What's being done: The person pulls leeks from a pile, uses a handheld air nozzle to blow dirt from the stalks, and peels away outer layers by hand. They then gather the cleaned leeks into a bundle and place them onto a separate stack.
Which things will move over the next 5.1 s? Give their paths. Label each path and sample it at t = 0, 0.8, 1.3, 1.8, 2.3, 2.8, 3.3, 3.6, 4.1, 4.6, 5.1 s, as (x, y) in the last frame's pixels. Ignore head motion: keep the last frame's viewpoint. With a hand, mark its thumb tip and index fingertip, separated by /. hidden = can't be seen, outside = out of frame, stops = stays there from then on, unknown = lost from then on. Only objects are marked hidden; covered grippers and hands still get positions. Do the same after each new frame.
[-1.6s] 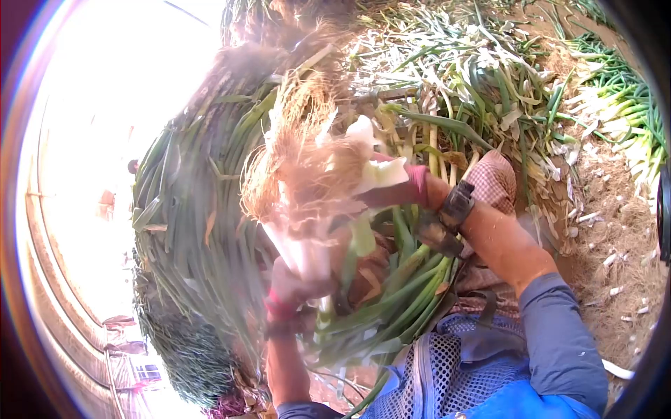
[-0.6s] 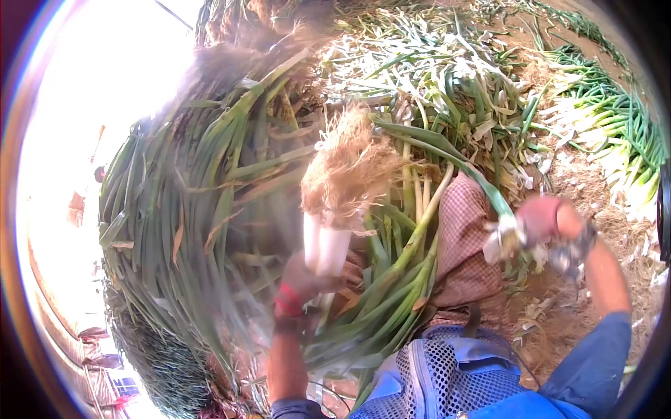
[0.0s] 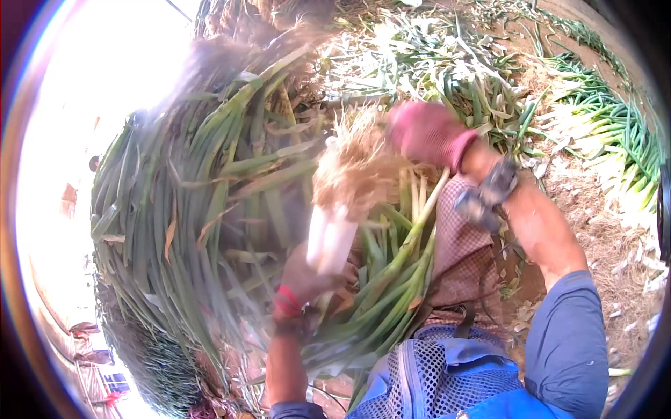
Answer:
bundle of white-stalked leeks with roots: (326, 257) (345, 264) (359, 268) (405, 220) (630, 102) hidden hidden hidden hidden hidden hidden
bundle of leafy green leeks: (403, 249) (403, 249) (403, 249) (403, 249) (403, 249) (403, 249) (403, 249) (403, 249) (403, 249) (403, 249) (425, 229)
left hand: (345, 281)/(342, 251) (361, 281)/(366, 256) (361, 303)/(366, 253) (393, 284)/(378, 237) (486, 213)/(487, 182) (489, 229)/(489, 208) (475, 239)/(476, 222) (464, 241)/(466, 225) (447, 233)/(451, 221) (424, 193)/(414, 175) (431, 223)/(423, 214)
right hand: (399, 122)/(409, 120) (341, 221)/(332, 215) (356, 233)/(353, 223) (372, 231)/(366, 216) unknown

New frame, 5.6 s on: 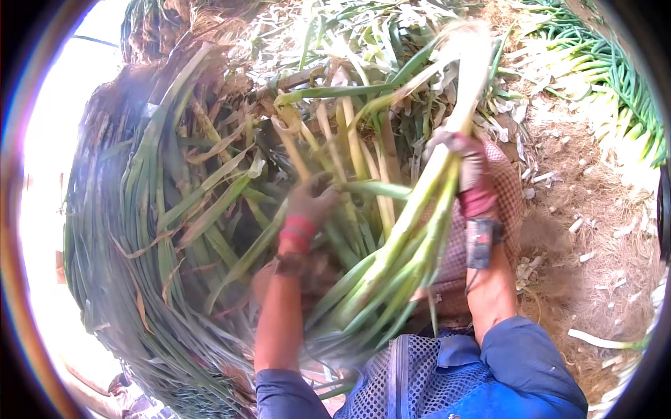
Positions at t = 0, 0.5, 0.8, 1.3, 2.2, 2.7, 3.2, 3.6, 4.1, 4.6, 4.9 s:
bundle of leafy green leeks: (425, 204) (420, 211) (503, 225) (397, 224) (388, 225) (331, 190) (345, 185) (340, 186) (319, 189) (203, 398) hidden
left hand: (335, 185)/(333, 176) (307, 182)/(300, 176) (370, 198)/(378, 169) (383, 202)/(385, 176) (394, 223)/(385, 196) (326, 193)/(335, 177) (308, 164)/(303, 163) (325, 159)/(324, 157) (310, 143)/(321, 140) (196, 161)/(208, 133) (105, 403)/(97, 380)
right hand: (452, 132)/(440, 130) (447, 140)/(441, 139) (553, 125)/(541, 115) (401, 162)/(399, 167) (398, 176)/(388, 176) (349, 136)/(340, 139) (350, 143)/(347, 146) (344, 141)/(339, 145) (343, 139)/(336, 143) (253, 118)/(247, 119) unknown

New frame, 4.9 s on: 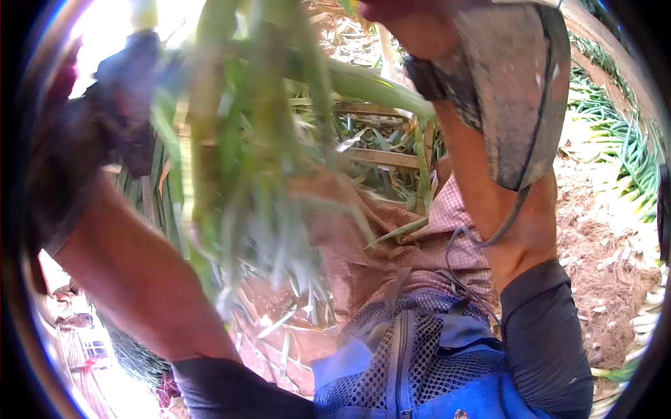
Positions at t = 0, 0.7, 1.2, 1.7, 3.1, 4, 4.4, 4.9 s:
bundle of leafy green leeks: (252, 94) (300, 174) (321, 168) (326, 171) (324, 170) (326, 186) (350, 169) (342, 150)
left hand: (188, 66)/(209, 54) (320, 188)/(315, 168) (339, 191)/(308, 167) (336, 195)/(303, 161) (339, 198)/(302, 158) (336, 191)/(323, 164) (336, 193)/(315, 161) (345, 196)/(308, 144)
right hand: outside (307, 172)/(292, 162) (362, 156)/(359, 105) (346, 104)/(344, 93) (347, 104)/(370, 105) (338, 141)/(345, 125) (420, 55)/(421, 56) (394, 77)/(386, 72)

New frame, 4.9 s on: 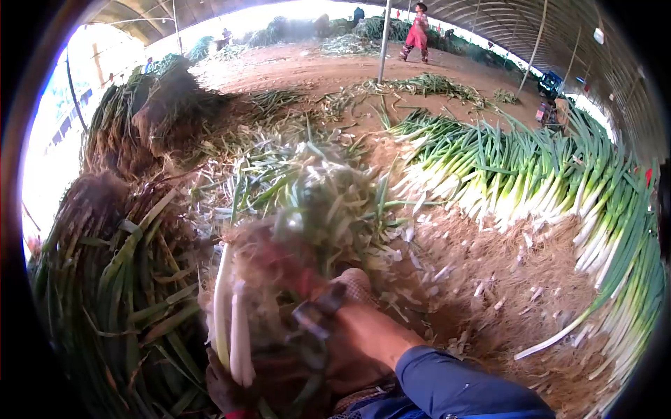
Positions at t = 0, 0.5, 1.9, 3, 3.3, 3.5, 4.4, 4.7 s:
bundle of leafy green leeks: (233, 340) (240, 353) (229, 366) (214, 371) (216, 375) (220, 370) (204, 388) (207, 382)
clump of pale leek peelings: hidden hidden hidden hidden hidden hidden (268, 300) (254, 242)
left hand: (255, 374)/(204, 346) (265, 375)/(212, 342) (230, 375)/(202, 346) (236, 386)/(220, 366) (239, 388)/(221, 367) (242, 386)/(221, 365) (222, 392)/(204, 374) (223, 394)/(211, 377)
right hand: (243, 265)/(236, 258) (213, 273)/(219, 275) (254, 355)/(251, 355) (225, 344)/(201, 324) (224, 285)/(225, 276) (272, 181)/(276, 174) (281, 313)/(285, 307) (269, 235)/(264, 215)

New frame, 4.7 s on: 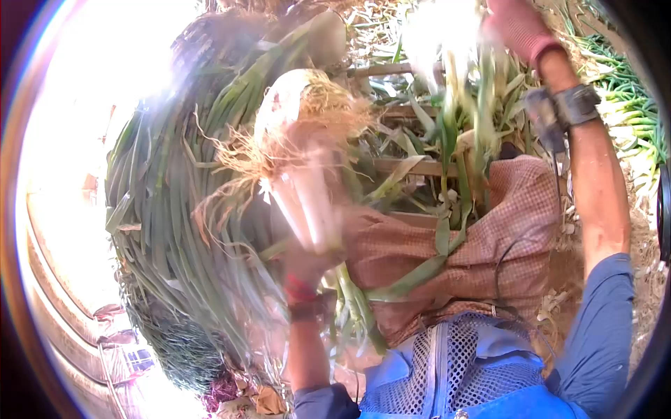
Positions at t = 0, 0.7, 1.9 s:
bundle of leafy green leeks: (320, 230) (326, 224) (343, 225)
left hand: (334, 249)/(328, 224) (348, 248)/(334, 220) (366, 248)/(348, 223)
right hand: (482, 66)/(476, 40) (487, 19)/(487, 18) (408, 115)/(408, 113)

